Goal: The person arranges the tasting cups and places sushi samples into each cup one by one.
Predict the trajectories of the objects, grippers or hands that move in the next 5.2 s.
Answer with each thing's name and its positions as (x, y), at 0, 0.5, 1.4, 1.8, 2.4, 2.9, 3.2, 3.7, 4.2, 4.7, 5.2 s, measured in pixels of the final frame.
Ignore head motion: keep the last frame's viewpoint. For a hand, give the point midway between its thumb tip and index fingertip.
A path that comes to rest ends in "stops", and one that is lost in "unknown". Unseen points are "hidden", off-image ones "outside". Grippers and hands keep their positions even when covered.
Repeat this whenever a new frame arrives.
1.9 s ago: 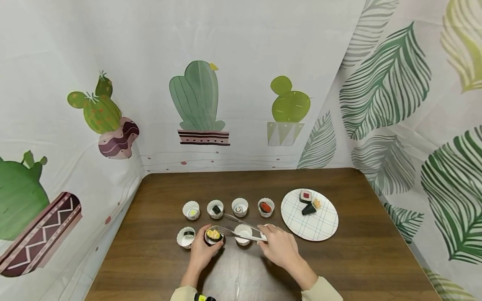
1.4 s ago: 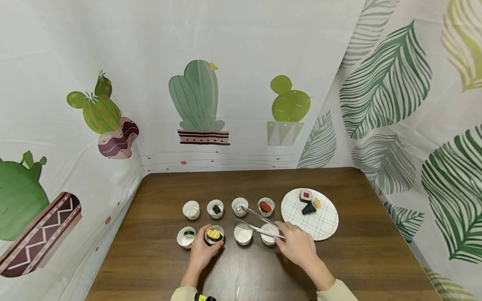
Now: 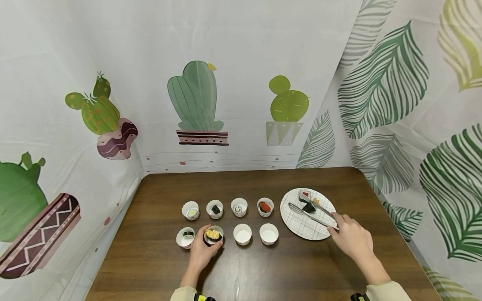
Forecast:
metal tongs: (317, 214) (327, 208) (334, 212) (337, 216) (334, 212) (335, 214) (335, 214) (334, 214) (335, 216) (334, 215) (329, 214)
left hand: (217, 235) (217, 235) (217, 232) (219, 228) (233, 225) (247, 229) (249, 229) (247, 230) stops
right hand: (334, 222) (344, 216) (351, 220) (356, 221) (352, 217) (353, 218) (352, 219) (352, 220) (353, 222) (351, 223) (345, 219)

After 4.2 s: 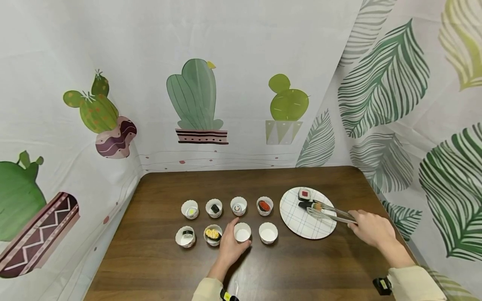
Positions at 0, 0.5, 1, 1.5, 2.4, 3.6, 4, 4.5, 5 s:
metal tongs: (334, 215) (333, 215) (329, 213) (315, 212) (290, 216) (270, 224) stops
cone-shaped shrimp hand roll sushi: (310, 206) (308, 204) (301, 203) (287, 203) (262, 212) (247, 225) (246, 225) (245, 226) (241, 227)
right hand: (352, 221) (351, 222) (345, 218) (332, 217) (307, 219) (289, 223) (287, 223) stops

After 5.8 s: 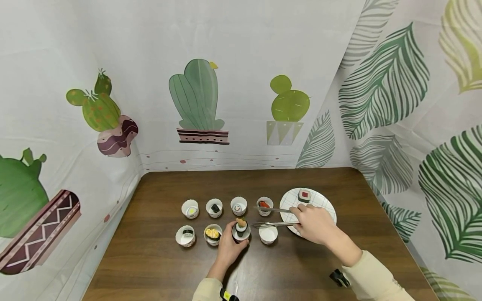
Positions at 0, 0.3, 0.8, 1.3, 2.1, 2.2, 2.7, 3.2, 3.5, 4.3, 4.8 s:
metal tongs: (279, 217) (290, 210) (307, 204) (314, 201) (317, 201) stops
left hand: (244, 232) (244, 232) (243, 232) (243, 232) (244, 232) (244, 232) (244, 232) (243, 231) (243, 230) (245, 223) (250, 219)
right hand: (296, 218) (308, 213) (324, 209) (333, 208) (335, 211) stops

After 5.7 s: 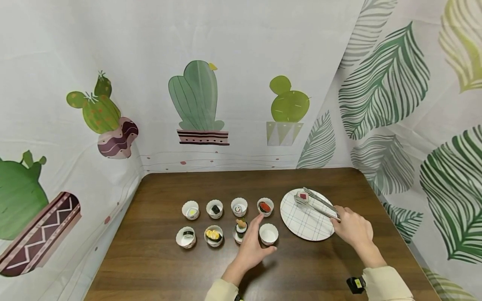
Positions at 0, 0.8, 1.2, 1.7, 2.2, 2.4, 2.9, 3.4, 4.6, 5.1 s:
metal tongs: (320, 205) (320, 206) (318, 208) (315, 212) (309, 222) (305, 226) (299, 232) (294, 234) (294, 234) (304, 228)
square sushi roll with red center: (303, 197) (301, 198) (299, 198) (296, 202) (288, 210) (285, 214) (277, 221) (272, 226) (269, 231) (269, 231)
right hand: (337, 214) (337, 216) (336, 217) (334, 222) (328, 230) (325, 234) (317, 242) (313, 244) (311, 244) (320, 240)

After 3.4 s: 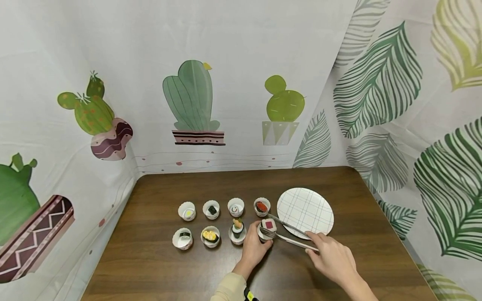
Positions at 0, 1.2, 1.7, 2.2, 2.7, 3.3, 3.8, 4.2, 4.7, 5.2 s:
metal tongs: (291, 233) (290, 233) (300, 227) (309, 227) (319, 231) (325, 234) stops
right hand: (309, 243) (308, 243) (317, 238) (327, 239) (337, 245) (342, 249) (342, 250) (342, 251) (341, 249) (337, 233)

